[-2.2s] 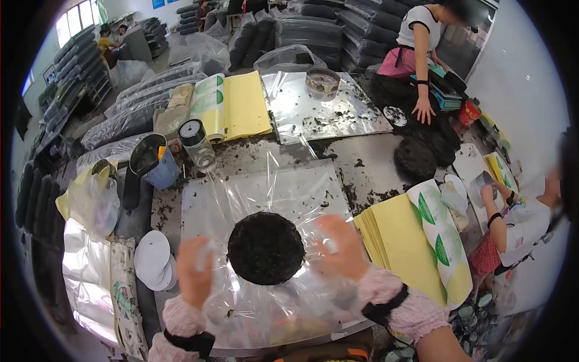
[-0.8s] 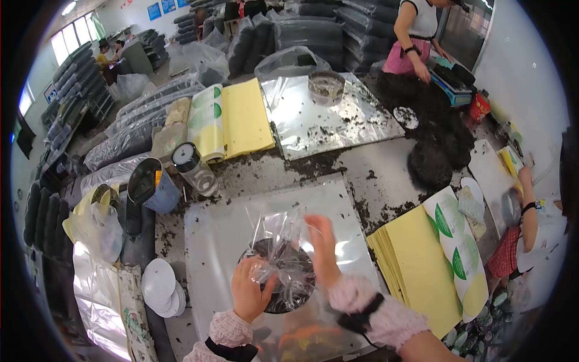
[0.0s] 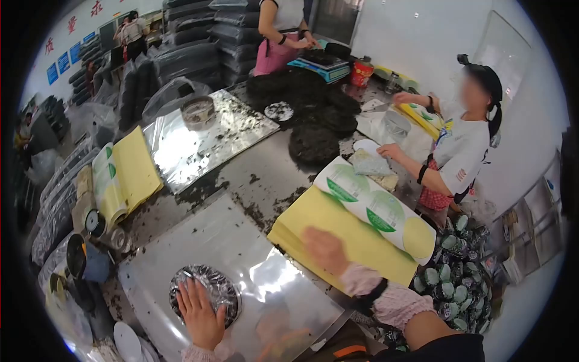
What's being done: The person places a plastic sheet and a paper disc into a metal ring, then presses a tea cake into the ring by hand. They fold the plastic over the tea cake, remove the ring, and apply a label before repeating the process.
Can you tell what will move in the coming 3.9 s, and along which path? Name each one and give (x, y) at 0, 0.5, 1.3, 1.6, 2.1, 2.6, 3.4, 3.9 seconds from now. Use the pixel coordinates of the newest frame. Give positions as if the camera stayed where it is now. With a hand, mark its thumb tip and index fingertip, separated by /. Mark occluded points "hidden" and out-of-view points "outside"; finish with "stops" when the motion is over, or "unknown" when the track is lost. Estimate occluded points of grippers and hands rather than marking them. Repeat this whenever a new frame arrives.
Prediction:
dark round tea cake: (204, 296) (209, 296) (196, 301) (194, 295) (199, 299) (195, 303) hidden hidden
clear plastic sheet: (206, 292) (211, 292) (194, 302) (192, 294) (197, 298) (193, 305) hidden hidden
metal ring mold: (205, 297) (205, 297) (205, 297) (205, 297) (205, 297) (237, 326) (227, 340) (227, 353)
round green label: (385, 215) (386, 211) (173, 305) (176, 291) (180, 301) (177, 316) hidden hidden
clear plastic sheet: hidden hidden hidden hidden hidden (197, 317) (207, 318) (209, 318)
left hand: (225, 310)/(197, 286) (227, 311)/(199, 284) (222, 313)/(208, 289) (201, 310)/(186, 285) (200, 303)/(188, 282) (215, 328)/(207, 318) outside outside
right hand: (310, 249)/(305, 240) (400, 216)/(401, 211) (196, 309)/(182, 275) (200, 325)/(175, 302) (203, 323)/(185, 302) (205, 309)/(187, 279) (269, 356)/(254, 341) (273, 361)/(268, 352)

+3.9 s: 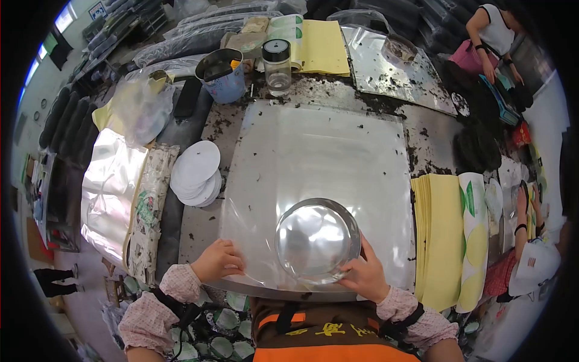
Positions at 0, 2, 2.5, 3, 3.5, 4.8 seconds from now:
metal ring mold: (318, 241) (329, 184) stops
clear plastic sheet: (315, 201) (329, 154) stops
white paper disc: (196, 164) (196, 164) (195, 165) (229, 152) hidden hidden
dark round tea cake: hidden (486, 134) (422, 128) (422, 130) (335, 188) (329, 183)
left hand: (241, 276)/(243, 270) (207, 176)/(201, 176) (203, 178)/(198, 177) (229, 177)/(230, 172) (325, 218)/(315, 174) (330, 217)/(347, 188)
right hand: (336, 281)/(345, 268) (487, 151)/(492, 154) (436, 145)/(440, 143) (438, 149)/(440, 145) (361, 199)/(369, 182) (319, 126)/(321, 122)

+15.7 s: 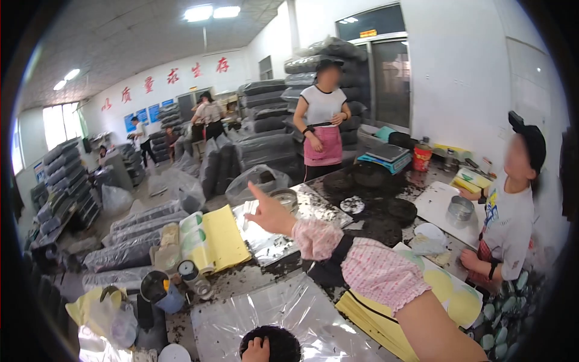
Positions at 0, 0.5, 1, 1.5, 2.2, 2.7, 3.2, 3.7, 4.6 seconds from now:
dark round tea cake: (323, 270) (323, 270) (323, 270) (321, 264) (331, 238) (324, 253) (323, 257) stops
right hand: (247, 217)/(253, 181) (309, 262)/(311, 246) (333, 288)/(334, 271) (328, 282)/(325, 268) (344, 241)/(342, 237) (341, 249)/(343, 244) (340, 254)/(336, 255) stops

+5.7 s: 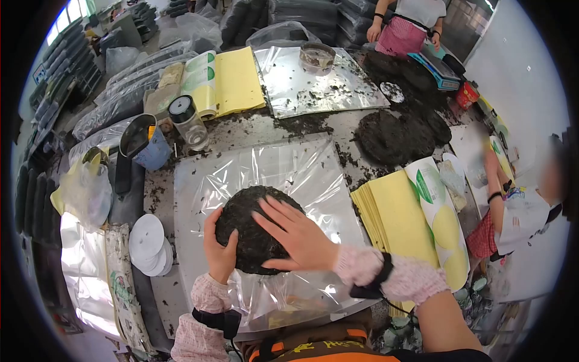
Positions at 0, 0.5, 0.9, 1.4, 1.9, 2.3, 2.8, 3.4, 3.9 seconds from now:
clear plastic sheet: (267, 235) (267, 235) (267, 235) (267, 235) (267, 235) (266, 244) (266, 216) (256, 217) (262, 225)
dark round tea cake: (259, 229) (270, 215) (265, 223) (261, 234) (263, 235) (263, 236) (265, 230) (270, 223) (263, 231)
left hand: (235, 234)/(222, 211) (241, 234)/(232, 207) (266, 242)/(277, 217) (274, 258)/(287, 223) (233, 247)/(231, 218) (185, 257)/(181, 244) (263, 255)/(258, 241) (267, 233)/(253, 218) (281, 255)/(267, 222)
right hand: (268, 266)/(257, 225) (249, 268)/(241, 229) (253, 268)/(246, 236) (256, 267)/(248, 245) (273, 255)/(267, 232) (362, 226)/(356, 204) (273, 245)/(290, 199) (260, 223)/(258, 199) (269, 246)/(266, 236)

